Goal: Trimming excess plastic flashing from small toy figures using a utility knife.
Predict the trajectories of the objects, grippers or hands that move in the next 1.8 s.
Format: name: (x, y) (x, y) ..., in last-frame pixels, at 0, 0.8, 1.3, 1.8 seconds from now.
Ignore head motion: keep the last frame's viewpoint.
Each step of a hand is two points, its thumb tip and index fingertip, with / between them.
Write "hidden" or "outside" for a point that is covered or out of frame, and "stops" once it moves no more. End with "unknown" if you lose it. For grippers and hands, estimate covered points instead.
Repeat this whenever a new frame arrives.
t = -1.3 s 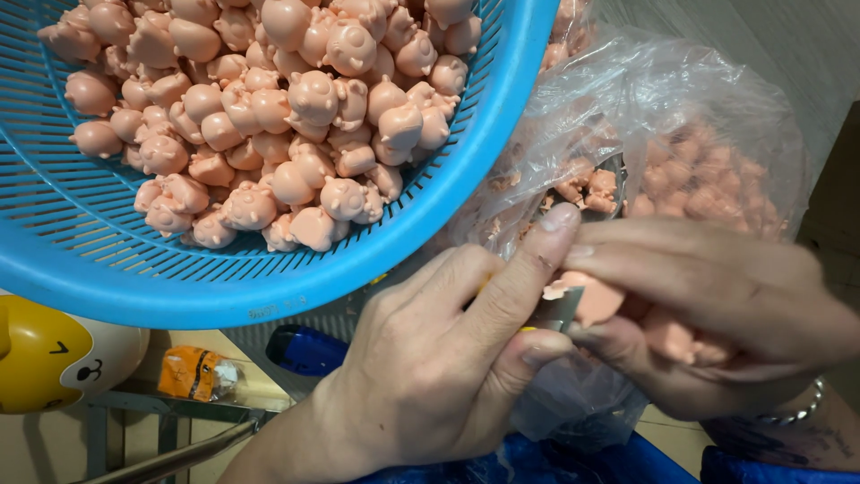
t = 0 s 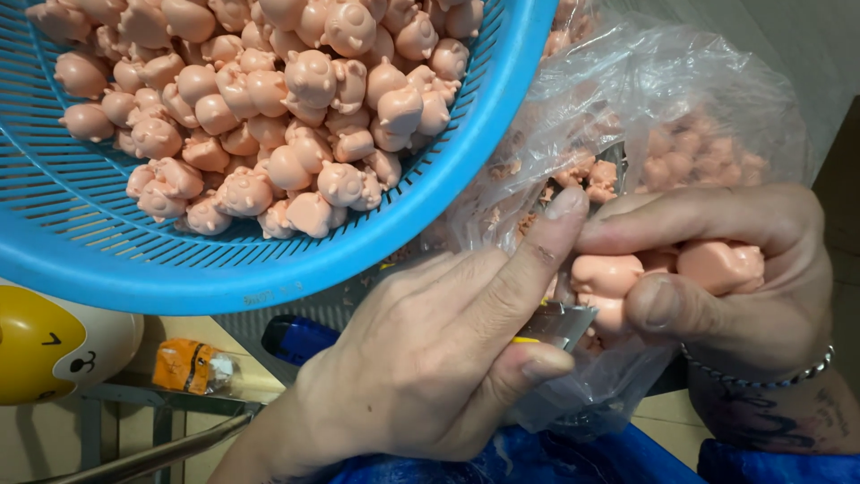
yellow utility knife: (548, 325) (501, 354) (423, 312) (514, 287)
pink toy figure: (605, 289) (598, 284) (597, 201) hidden
handful of pink toy figures: (715, 266) (712, 257) (632, 36) (625, 218)
left hand: (561, 351)/(561, 206) (501, 396)/(516, 217) (471, 337)/(507, 251) (536, 330)/(531, 189)
right hand: (641, 304)/(600, 238) (629, 304)/(580, 230) (524, 60)/(517, 58) (637, 264)/(612, 171)

